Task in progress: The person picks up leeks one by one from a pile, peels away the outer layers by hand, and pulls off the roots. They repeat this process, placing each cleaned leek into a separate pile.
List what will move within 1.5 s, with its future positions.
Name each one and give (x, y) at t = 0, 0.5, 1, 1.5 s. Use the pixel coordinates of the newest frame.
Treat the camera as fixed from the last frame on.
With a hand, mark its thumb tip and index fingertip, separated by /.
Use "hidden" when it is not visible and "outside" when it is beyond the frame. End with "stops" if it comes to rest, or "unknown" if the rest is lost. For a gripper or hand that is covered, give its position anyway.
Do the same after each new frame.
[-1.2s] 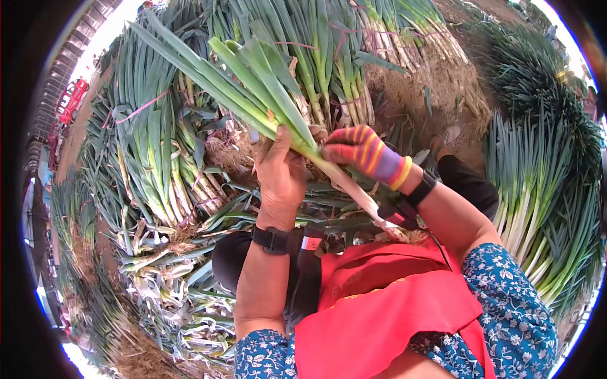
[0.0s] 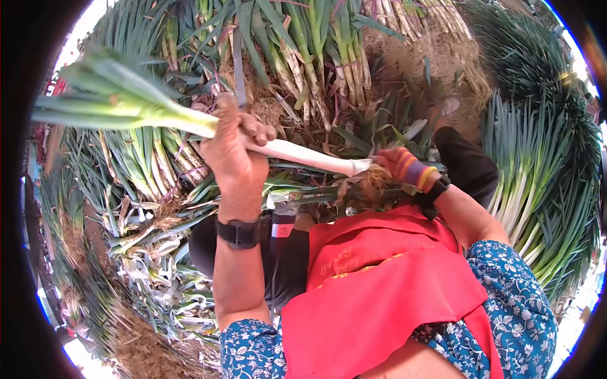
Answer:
leek with long white stalk: (209, 126) (177, 141) (217, 74) (224, 71)
outer leek leaf: (372, 167) (396, 155) hidden hidden
left hand: (232, 99)/(237, 111) (170, 107)/(182, 121) (274, 105)/(264, 84) (258, 94)/(275, 87)
right hand: (377, 165)/(373, 164) (403, 148)/(411, 140) (353, 181)/(352, 159) (360, 200)/(352, 190)

